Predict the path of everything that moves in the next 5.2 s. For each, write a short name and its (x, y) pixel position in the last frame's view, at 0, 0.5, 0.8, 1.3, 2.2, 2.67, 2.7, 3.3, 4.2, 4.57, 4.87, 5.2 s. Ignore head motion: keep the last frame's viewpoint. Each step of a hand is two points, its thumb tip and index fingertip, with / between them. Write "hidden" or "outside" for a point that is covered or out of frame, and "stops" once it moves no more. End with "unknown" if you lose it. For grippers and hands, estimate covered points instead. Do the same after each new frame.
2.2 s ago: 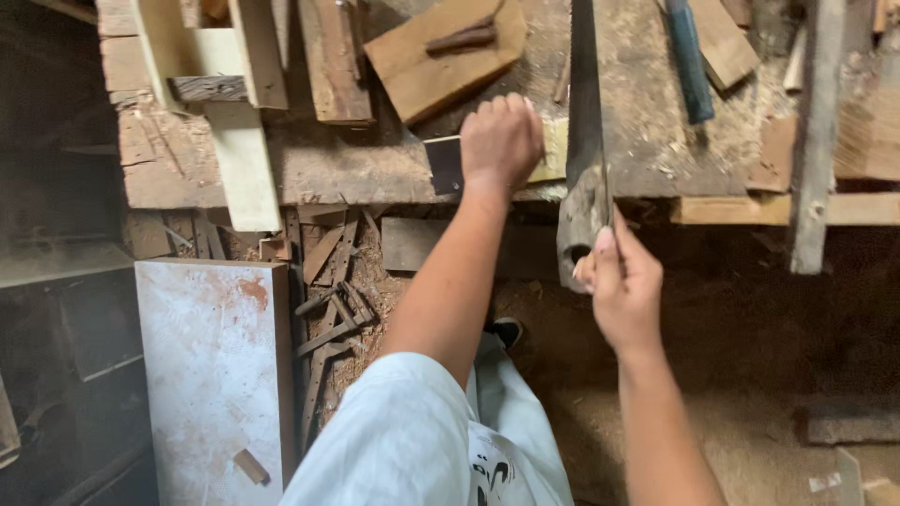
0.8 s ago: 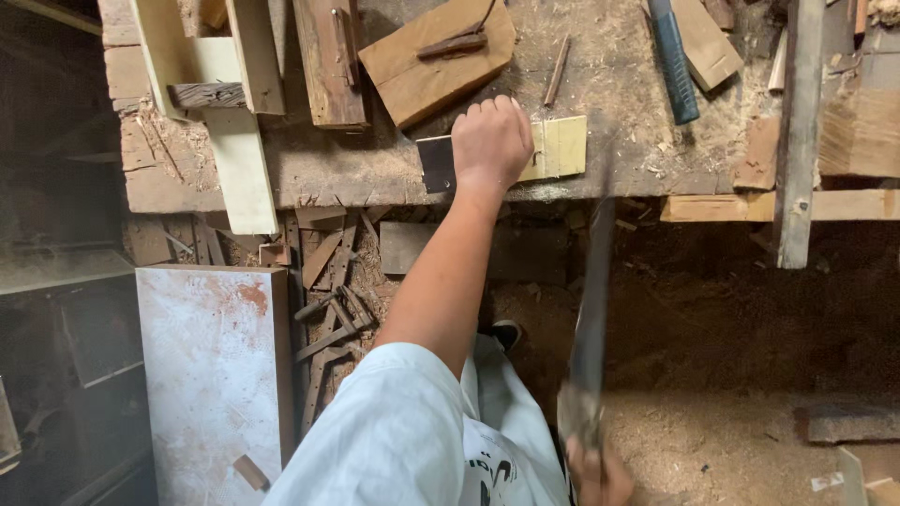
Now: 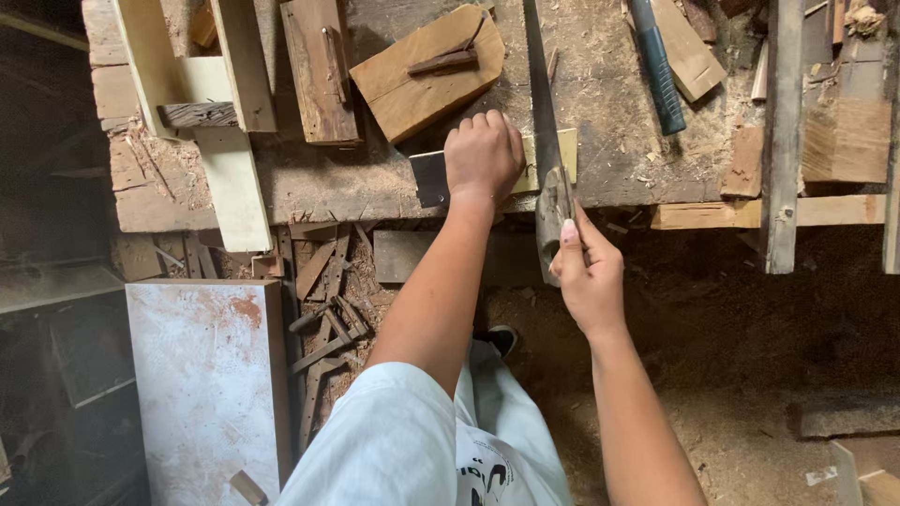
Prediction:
hand saw with wooden handle: (546, 126) (542, 184) (567, 353) (558, 164) (565, 293) (633, 172) (633, 152) (552, 123) (596, 219) (544, 130) (551, 165) (580, 369)
small yellow board with dark end: (495, 166) (491, 158) (483, 173) (499, 178) stops
left hand: (509, 120)/(496, 133) (495, 121)/(485, 130) (498, 133)/(490, 149) (517, 140)/(503, 152) (523, 144)/(509, 154) (521, 140)/(511, 152) (522, 140)/(511, 153) (523, 142)/(508, 150) (522, 140)/(507, 150) (518, 139)/(504, 147) (518, 138)/(504, 148) (514, 130)/(502, 144)
right hand: (566, 227)/(564, 197) (562, 293)/(551, 280) (591, 438)/(599, 404) (571, 269)/(575, 233) (589, 408)/(588, 380) (616, 373)/(613, 331) (620, 352)/(615, 311) (573, 235)/(572, 210) (610, 357)/(608, 321) (567, 241)/(569, 213) (570, 303)/(573, 277) (593, 463)/(590, 440)

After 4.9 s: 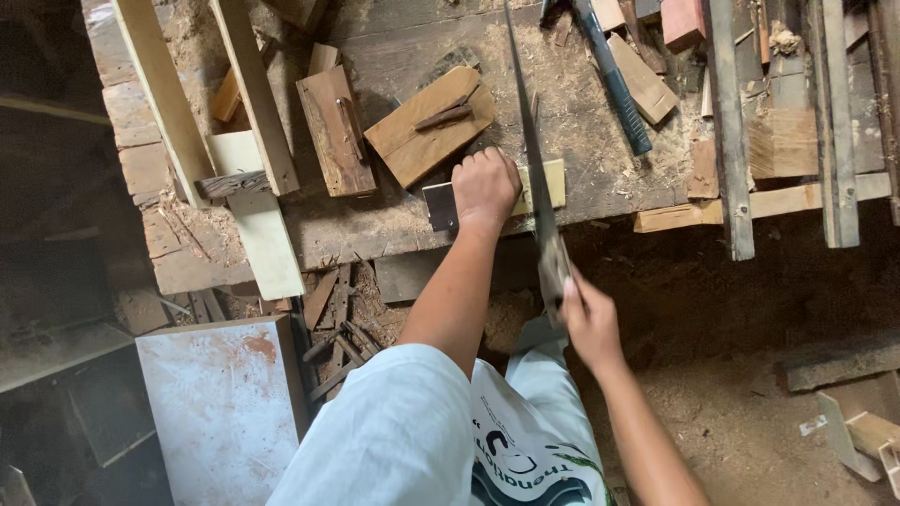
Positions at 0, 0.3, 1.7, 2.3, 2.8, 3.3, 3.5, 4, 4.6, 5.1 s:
hand saw with wooden handle: (537, 176) (584, 350) (528, 153) (548, 236) (567, 209) (533, 150) (539, 197) (541, 270) (535, 131) (538, 179)
right hand: (570, 292)/(568, 269) (607, 431)/(601, 412) (559, 241)/(555, 217) (578, 343)/(576, 321) (592, 338)/(589, 309) (556, 244)/(552, 224) (566, 290)/(567, 269) (563, 372)/(554, 355) (557, 216)/(551, 196) (560, 268)/(559, 249)

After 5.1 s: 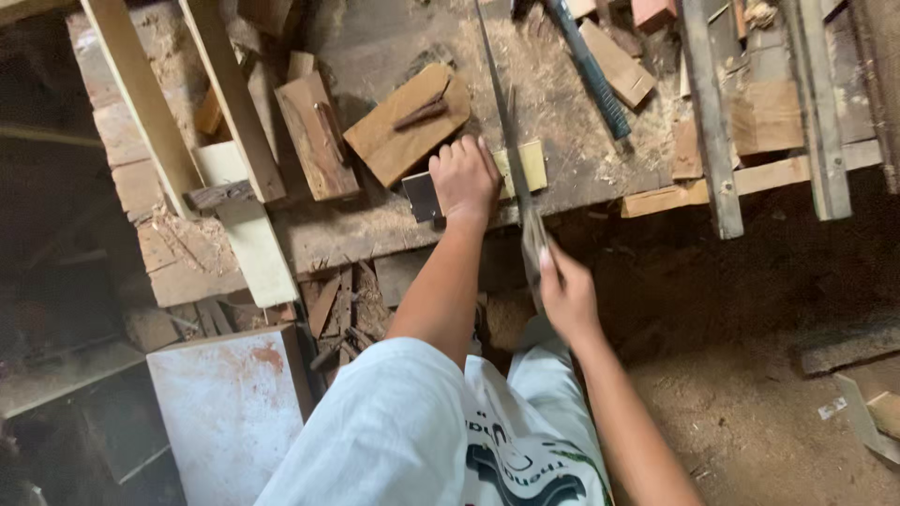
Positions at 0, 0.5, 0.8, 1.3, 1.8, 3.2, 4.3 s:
hand saw with wooden handle: (517, 169) (552, 279) (518, 143) (515, 172) (560, 301) (563, 260) (529, 234)
right hand: (544, 255)/(545, 237) (571, 385)/(564, 362) (547, 244)/(540, 217) (536, 258)/(534, 237) (585, 396)/(586, 370) (585, 379)/(576, 359) (561, 330)/(553, 316)

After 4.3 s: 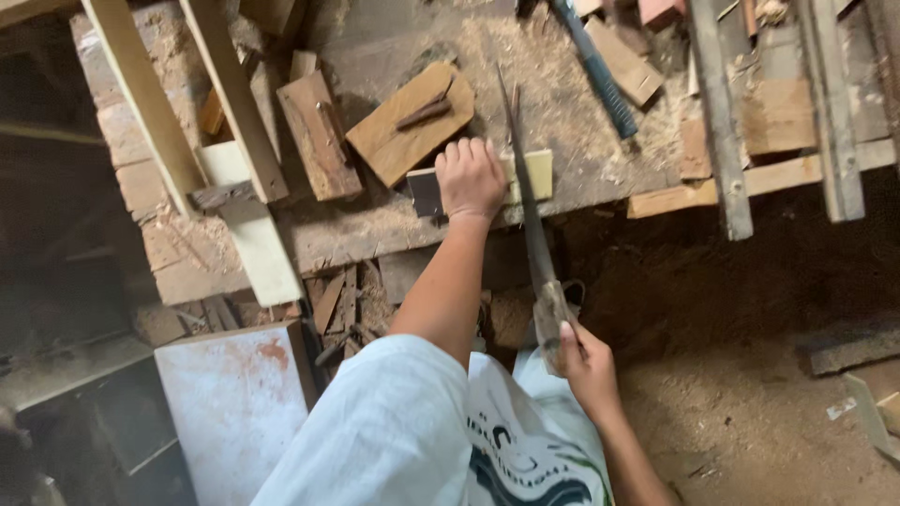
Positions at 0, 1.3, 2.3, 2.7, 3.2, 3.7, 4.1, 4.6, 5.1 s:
hand saw with wooden handle: (534, 236) (509, 125) (558, 296) (610, 279) (501, 126) (498, 119) (519, 174) (583, 278) (503, 108)
right hand: (566, 333)/(558, 319) (535, 204)/(532, 183) (587, 410)/(586, 380) (621, 430)/(612, 406) (527, 198)/(524, 173) (528, 188)/(524, 167) (549, 260)/(544, 241) (597, 405)/(591, 394) (528, 189)/(525, 166)

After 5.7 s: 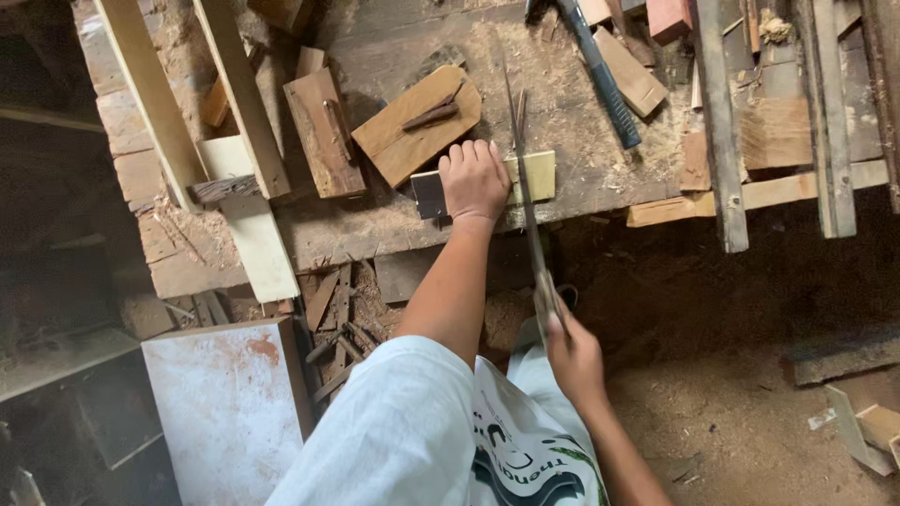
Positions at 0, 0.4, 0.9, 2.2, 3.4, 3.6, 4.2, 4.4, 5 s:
hand saw with wooden handle: (532, 225) (587, 329) (516, 121) (588, 191) (589, 360) (594, 264) (520, 152) (535, 209) (575, 253)
right hand: (553, 321)/(553, 298) (615, 444)/(609, 420) (541, 202)/(542, 180) (592, 312)/(578, 296) (611, 421)/(605, 409) (601, 388)/(592, 374) (548, 236)/(541, 219) (563, 298)/(560, 277) (600, 375)/(595, 346)

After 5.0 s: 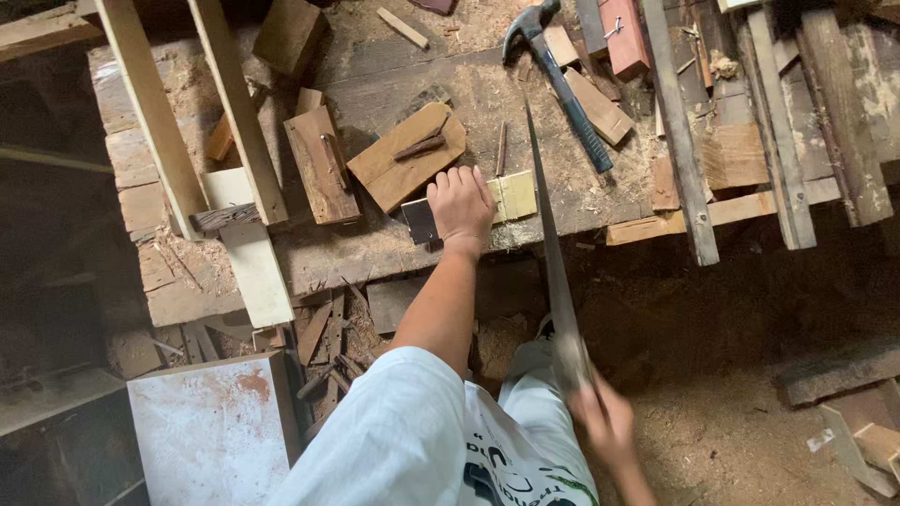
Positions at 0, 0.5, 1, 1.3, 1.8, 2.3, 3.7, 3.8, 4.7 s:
hand saw with wooden handle: (557, 274) (500, 160) (524, 279) (567, 305) (497, 158) (523, 271) (501, 150) (497, 154) (499, 145)
right hand: (586, 391)/(581, 365) (524, 234)/(517, 236) (551, 377)/(547, 362) (587, 426)/(575, 410) (521, 239)/(519, 223) (539, 350)/(536, 332) (533, 229)/(523, 220) (529, 234)/(523, 219) (534, 221)/(520, 212)

